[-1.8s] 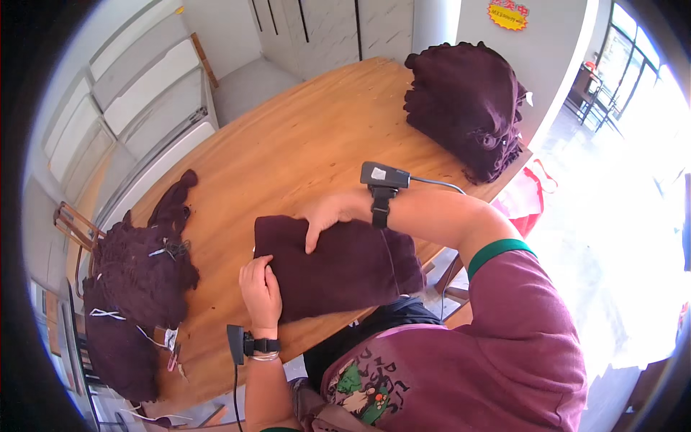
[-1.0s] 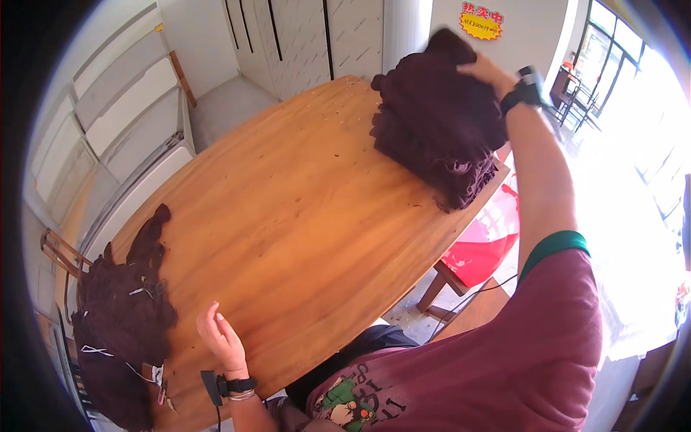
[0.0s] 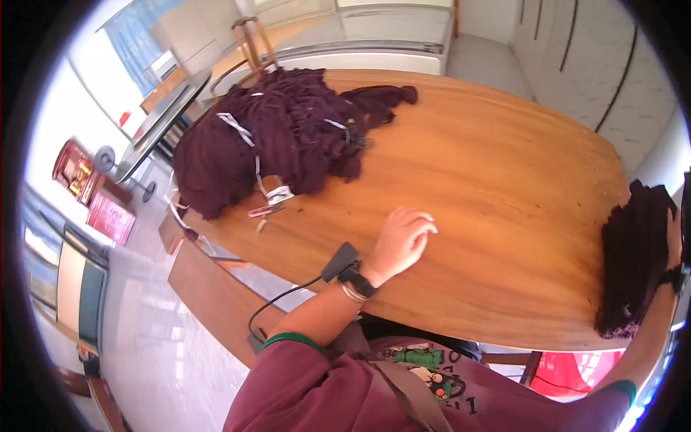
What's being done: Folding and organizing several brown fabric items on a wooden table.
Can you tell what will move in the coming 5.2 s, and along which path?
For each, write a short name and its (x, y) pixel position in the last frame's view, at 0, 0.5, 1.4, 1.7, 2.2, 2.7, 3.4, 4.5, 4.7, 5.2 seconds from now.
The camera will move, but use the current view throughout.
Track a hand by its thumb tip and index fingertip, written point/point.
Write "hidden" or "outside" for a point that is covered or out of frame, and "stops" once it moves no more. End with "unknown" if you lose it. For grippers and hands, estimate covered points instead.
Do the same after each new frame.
dark brown long-sleeved garment: hidden hidden hidden hidden (202, 166) (212, 160) (214, 152) (493, 199) (502, 197) (481, 222)
left hand: (419, 233)/(426, 231) (291, 155)/(277, 144) (396, 140)/(394, 136) (252, 130)/(248, 124) (184, 184)/(168, 193) (196, 180)/(193, 184) (166, 139)/(171, 140) (413, 237)/(420, 204) (395, 170)/(400, 155) (400, 161)/(402, 148)
right hand: (669, 212)/(675, 209) (506, 206)/(503, 196) (457, 185)/(451, 188) (453, 198)/(449, 201) (455, 197)/(450, 198) (462, 197)/(458, 199) (459, 196)/(455, 199) (474, 193)/(485, 192) (489, 202)/(500, 199) (535, 194)/(536, 190)

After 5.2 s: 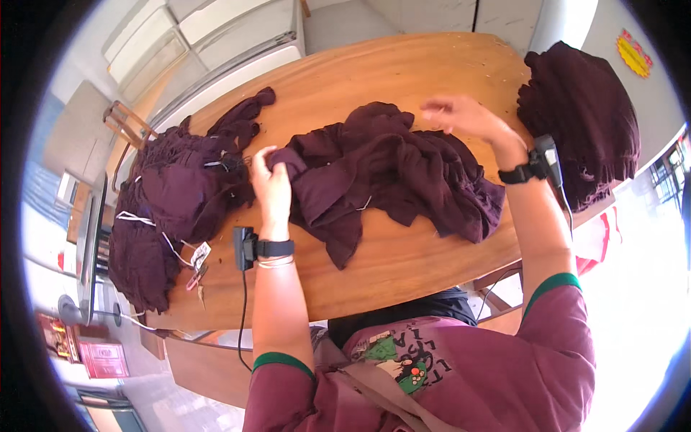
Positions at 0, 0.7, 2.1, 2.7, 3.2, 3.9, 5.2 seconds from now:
dark brown long-sleeved garment: (383, 175) (359, 154) (372, 207) (371, 190) (368, 195) (368, 170) (375, 199)
left hand: (275, 165)/(272, 151) (232, 180)/(225, 171) (374, 227)/(385, 207) (295, 195)/(305, 165) (357, 191)/(344, 153) (277, 175)/(277, 152) (346, 176)/(343, 173)
right hand: (420, 119)/(423, 114) (466, 121)/(446, 111) (381, 185)/(357, 154) (471, 92)/(477, 84) (376, 180)/(367, 166) (457, 80)/(453, 68) (358, 172)/(362, 186)

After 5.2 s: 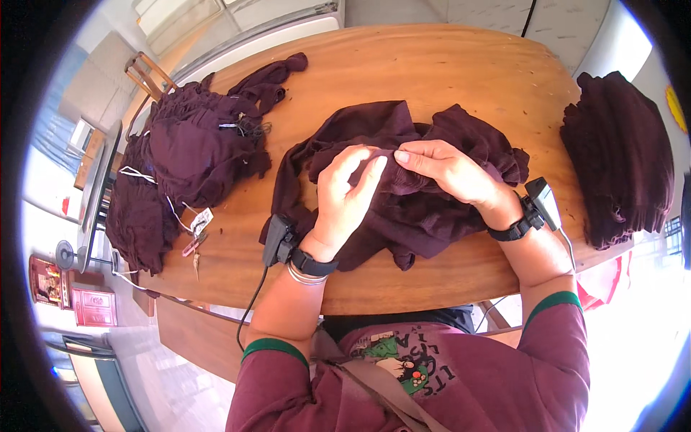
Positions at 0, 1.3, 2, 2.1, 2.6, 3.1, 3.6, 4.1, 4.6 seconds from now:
dark brown long-sleeved garment: (405, 194) (401, 199) (376, 188) (375, 189) (374, 186) (392, 186) (409, 187) (405, 194) (396, 195)
pink thread snips: (193, 245) (193, 245) (193, 243) (193, 243) (182, 238) (287, 180) (481, 106) (428, 143) (406, 150)
left hand: (379, 164)/(375, 158) (389, 174)/(387, 165) (184, 222)/(183, 218) (184, 240)/(180, 233) (185, 243)/(180, 245) (315, 169)/(316, 157) (384, 175)/(375, 136) (392, 164)/(386, 156) (384, 159)/(386, 152)
right hand: (395, 162)/(395, 178) (391, 165)/(391, 155) (416, 138)/(413, 132) (415, 142)/(411, 138) (412, 148)/(408, 144) (401, 165)/(398, 151) (455, 92)/(434, 104) (400, 166)/(409, 162) (406, 157)/(405, 147)

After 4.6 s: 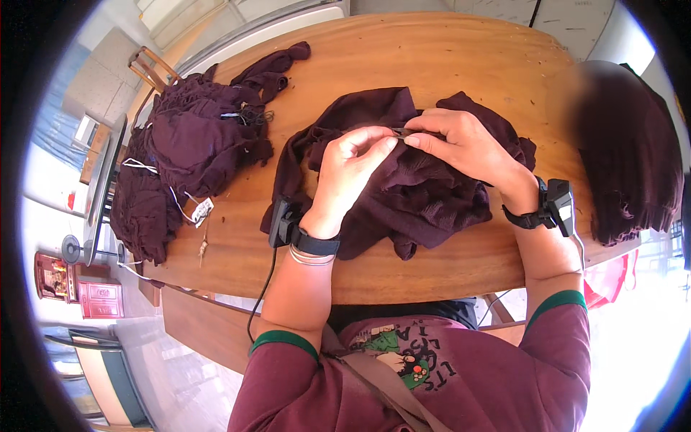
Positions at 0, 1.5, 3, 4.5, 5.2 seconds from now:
dark brown long-sleeved garment: (399, 181) (410, 181) (383, 177) (418, 181) (433, 167)
pink thread snips: (408, 134) (423, 99) hidden (190, 241) (190, 241)
left hand: (388, 145)/(389, 138) (399, 141)/(387, 129) (192, 227)/(181, 230) (436, 141)/(445, 127) (423, 134)/(409, 128)
right hand: (410, 143)/(409, 133) (423, 106)/(408, 110) (421, 174)/(417, 155) (440, 162)/(436, 136) (419, 146)/(409, 112)

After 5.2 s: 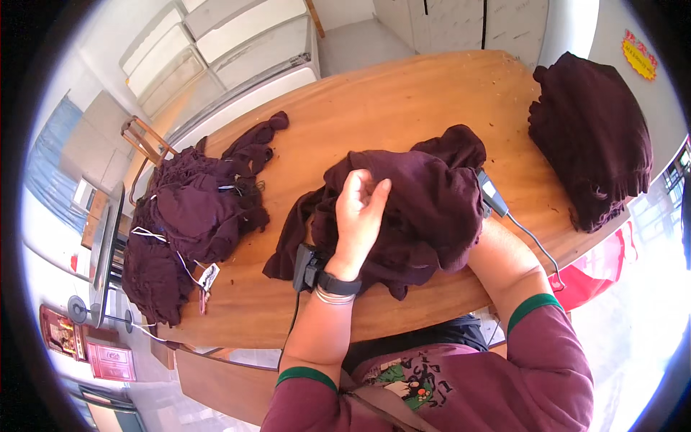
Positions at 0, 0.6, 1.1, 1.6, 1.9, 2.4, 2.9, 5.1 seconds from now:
dark brown long-sleeved garment: (399, 211) (405, 216) (404, 200) (398, 220) (395, 203) (391, 204) (401, 196) (376, 220)
left hand: (386, 185)/(373, 183) (375, 192)/(369, 185) (425, 221)/(421, 213) (400, 203)/(395, 204) (426, 237)/(423, 233) (423, 229)/(416, 225) (435, 265)/(429, 257) (279, 229)/(271, 224)

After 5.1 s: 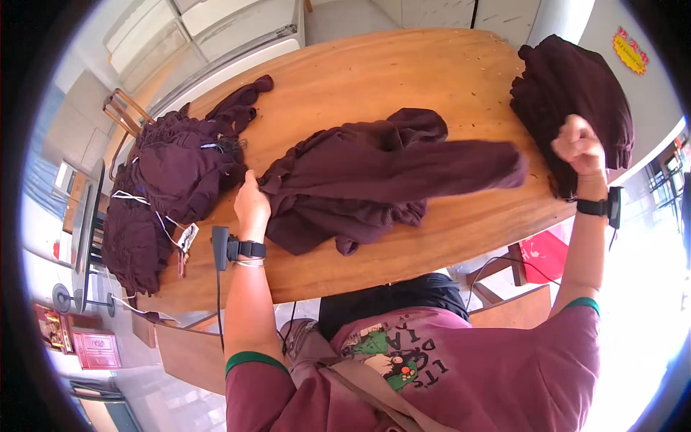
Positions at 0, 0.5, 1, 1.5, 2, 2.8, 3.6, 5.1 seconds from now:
dark brown long-sleeved garment: (356, 178) (352, 182) (390, 195) (378, 194) (379, 193) (375, 194) (387, 197) (366, 205)
left hand: (259, 185)/(252, 181) (275, 172)/(262, 150) (365, 137)/(333, 101) (324, 128)/(327, 125) (328, 126)/(335, 125) (319, 125)/(333, 117) (343, 163)/(336, 141) (300, 126)/(312, 122)
right hand: (575, 151)/(568, 140) (436, 154)/(427, 133) (362, 100)/(365, 101) (343, 117)/(346, 120) (346, 114)/(347, 114) (337, 120)/(338, 123) (411, 56)/(405, 54) (333, 121)/(317, 122)

